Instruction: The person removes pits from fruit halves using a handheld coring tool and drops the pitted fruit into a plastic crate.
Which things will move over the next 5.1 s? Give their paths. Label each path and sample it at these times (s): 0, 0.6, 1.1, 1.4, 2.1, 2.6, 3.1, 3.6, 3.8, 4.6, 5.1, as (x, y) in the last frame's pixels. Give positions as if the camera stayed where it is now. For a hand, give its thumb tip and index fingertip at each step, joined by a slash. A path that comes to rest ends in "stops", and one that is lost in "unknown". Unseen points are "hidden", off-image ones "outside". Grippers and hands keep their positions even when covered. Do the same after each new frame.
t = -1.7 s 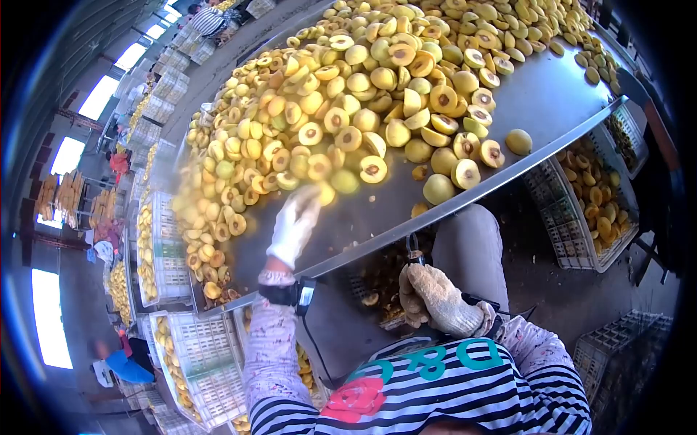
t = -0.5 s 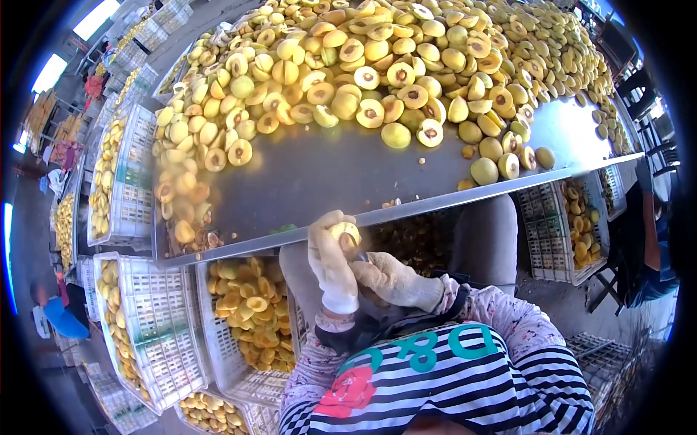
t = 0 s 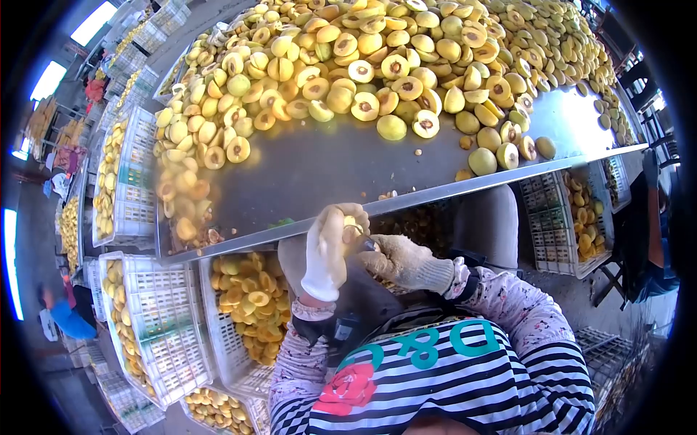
metal loop coring tool: (368, 244) (386, 239) (376, 257) (377, 260) (387, 266) (362, 276) (389, 269) (485, 226) (478, 224) (377, 255) (393, 251)
yellow peach half: (350, 229) (368, 231) (360, 241) (361, 246) (379, 243) (349, 246) hidden hidden hidden hidden hidden
yellow peach half: (391, 128) (391, 128) (391, 128) (391, 128) (391, 128) (391, 128) (391, 128) (395, 146) (405, 182) (364, 231) (373, 240)
left hand: (335, 208)/(361, 213) (352, 211)/(377, 209) (327, 222)/(365, 216) (359, 228)/(367, 223) (367, 216)/(390, 211) (337, 217)/(356, 211) (312, 210)/(306, 186) (413, 159)/(405, 137) (415, 162)/(423, 155) (347, 221)/(364, 215) (362, 227)/(382, 213)
right hand: (356, 258)/(364, 252) (375, 255)/(382, 259) (364, 269)/(367, 264) (367, 273)/(366, 264) (381, 274)/(393, 296) (370, 269)/(392, 297) (396, 281)/(395, 281) (493, 244)/(475, 250) (483, 238)/(463, 244) (363, 269)/(360, 268) (382, 265)/(383, 266)

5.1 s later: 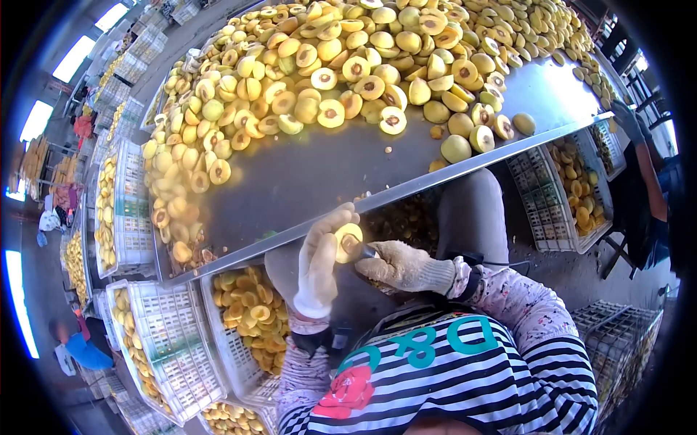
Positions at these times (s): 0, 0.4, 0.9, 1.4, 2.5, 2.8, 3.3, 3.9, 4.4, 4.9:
metal loop coring tool: (367, 251) (375, 236) (346, 253) (352, 251) (325, 288) (324, 293) (333, 295) (451, 199) (459, 199) (397, 227)
yellow peach half: (346, 243) (337, 250) (326, 239) (342, 228) (320, 271) (324, 265) (312, 260) hidden hidden hidden
yellow peach half: (392, 121) (392, 121) (392, 121) (392, 121) (392, 121) (392, 121) (392, 121) (392, 121) (412, 171) (367, 223)
left hand: (326, 232)/(347, 216) (336, 249)/(333, 230) (301, 229)/(315, 218) (328, 224)/(345, 203) (306, 249)/(320, 236) (304, 247)/(315, 233) (282, 241)/(291, 227) (356, 144)/(356, 124) (417, 154)/(419, 148) (351, 213)/(364, 191)
right hand: (355, 266)/(360, 267) (370, 251)/(373, 267) (335, 265)/(337, 265) (347, 263)/(354, 286) (323, 294)/(344, 314) (333, 281)/(346, 315) (348, 285)/(364, 321) (454, 202)/(445, 240) (459, 211)/(457, 242) (391, 240)/(377, 244)

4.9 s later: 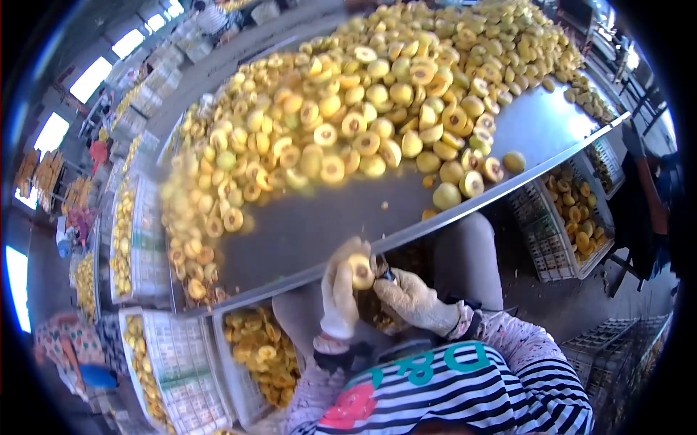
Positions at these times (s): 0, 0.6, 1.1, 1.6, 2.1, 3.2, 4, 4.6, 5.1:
metal loop coring tool: (386, 274) (364, 296) (375, 283) (385, 286) (384, 281) (356, 304) (356, 303) (352, 305) (348, 311)
yellow peach half: (360, 271) hidden hidden hidden (368, 303) (348, 304) (337, 294) stops
left hand: (345, 264)/(357, 244) (373, 322)/(354, 294) (389, 309)/(365, 279) (395, 308)/(374, 279) (381, 309)/(363, 278) (325, 291)/(349, 276) (306, 278)/(338, 271) (320, 269)/(335, 250) (307, 270)/(320, 249)
right hand: (378, 286)/(369, 289) (362, 316)/(369, 313) (369, 305)/(369, 301) (378, 309)/(388, 301) (378, 290)/(382, 281) (355, 306)/(342, 288) (348, 314)/(353, 308) (343, 320)/(347, 321) (346, 314)/(357, 333)

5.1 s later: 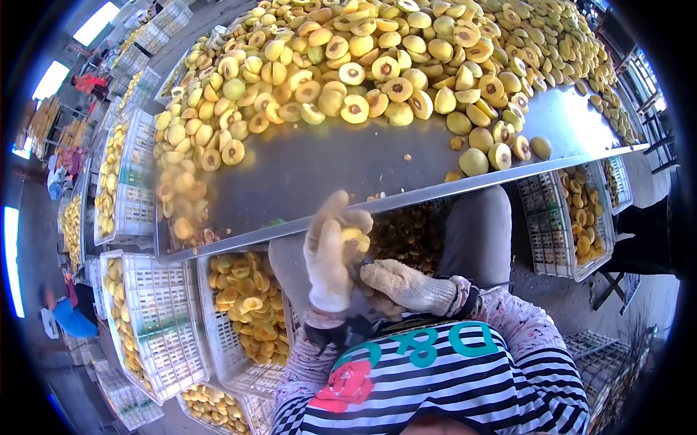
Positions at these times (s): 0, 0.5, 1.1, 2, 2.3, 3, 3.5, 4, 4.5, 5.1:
metal loop coring tool: (363, 269) (347, 275) (358, 255) (386, 227) (380, 228) (391, 234) (369, 251) (375, 245) (381, 243) (365, 260)
yellow peach half: (354, 241) (337, 258) (286, 266) hidden hidden hidden hidden hidden hidden hidden
yellow peach half: (232, 152) (232, 152) (232, 152) (232, 154) (269, 172) (368, 227) (349, 244) (355, 227) (363, 230) (361, 238)
left hand: (324, 214)/(340, 191) (337, 236)/(361, 220) (258, 240)/(271, 224) (224, 157)/(217, 145) (276, 172)/(266, 160) (367, 228)/(368, 208) (330, 225)/(342, 217) (328, 208)/(347, 193) (341, 206)/(360, 201) (345, 222)/(365, 225)
right hand: (362, 272)/(370, 296) (346, 279)/(363, 304) (363, 257)/(372, 285) (386, 241)/(393, 263) (375, 242)/(381, 254) (378, 247)/(384, 228) (367, 260)/(368, 279) (369, 254)/(366, 263) (377, 253)/(370, 257) (364, 267)/(372, 292)

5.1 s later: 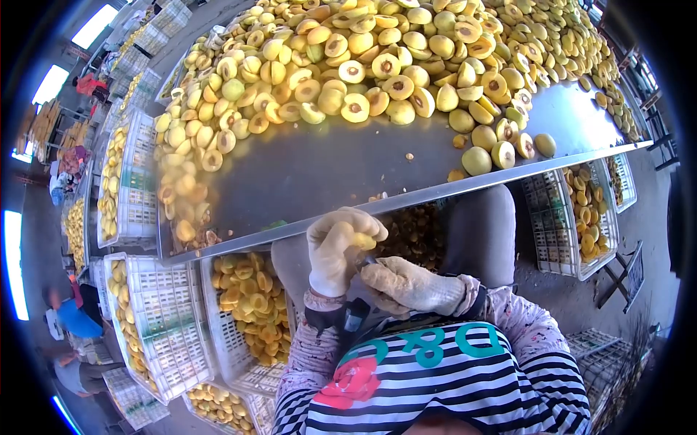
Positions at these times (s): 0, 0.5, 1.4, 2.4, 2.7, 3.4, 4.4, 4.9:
metal loop coring tool: (366, 263) (331, 278) (393, 241) (391, 239) (372, 257) (347, 286) (378, 318) (381, 240)
yellow peach half: (362, 241) (306, 263) hidden hidden hidden hidden hidden hidden
yellow peach half: (354, 108) (354, 108) (354, 108) (380, 219) (361, 236) (351, 257) (360, 248) hidden
left hand: (344, 227)/(365, 229) (306, 236)/(324, 259) (278, 176)/(276, 153) (360, 197)/(383, 194) (333, 208)/(365, 216) (340, 219)/(368, 203) (355, 212)/(381, 209) (271, 150)/(274, 138)
right hand: (365, 271)/(373, 295) (338, 272)/(346, 305) (392, 251)/(395, 270) (389, 251)/(380, 262) (360, 270)/(360, 272) (356, 282)/(370, 310) (387, 332)/(397, 330) (380, 253)/(385, 275)

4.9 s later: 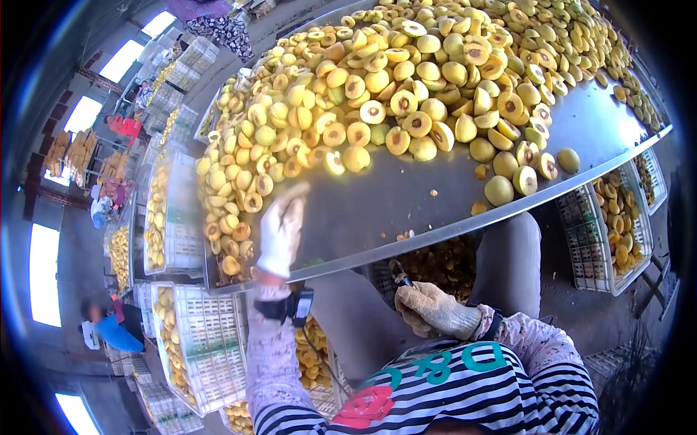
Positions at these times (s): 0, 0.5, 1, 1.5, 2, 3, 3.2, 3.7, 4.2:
metal loop coring tool: (402, 279) (433, 254) (413, 279) (383, 299) (384, 299) (402, 301) (389, 307) (364, 318) (392, 315)
greenish-yellow peach half: (333, 163) (371, 203) (393, 279) (368, 283) (372, 283) (399, 280) (385, 289) (361, 293) hidden
left hand: (300, 202)/(303, 189) (379, 205)/(380, 180) (391, 288)/(395, 260) (333, 273)/(360, 264) (340, 284)/(364, 264) (386, 275)/(401, 259) (368, 281)/(384, 261) (335, 279)/(347, 252) (312, 294)/(316, 284)
right hand: (401, 292)/(406, 310) (421, 270)/(412, 259) (400, 288)/(404, 269) (373, 312)/(378, 316) (370, 315)/(373, 300) (389, 317)/(391, 308) (380, 321)/(386, 330) (374, 311)/(381, 344) (390, 327)/(404, 339)

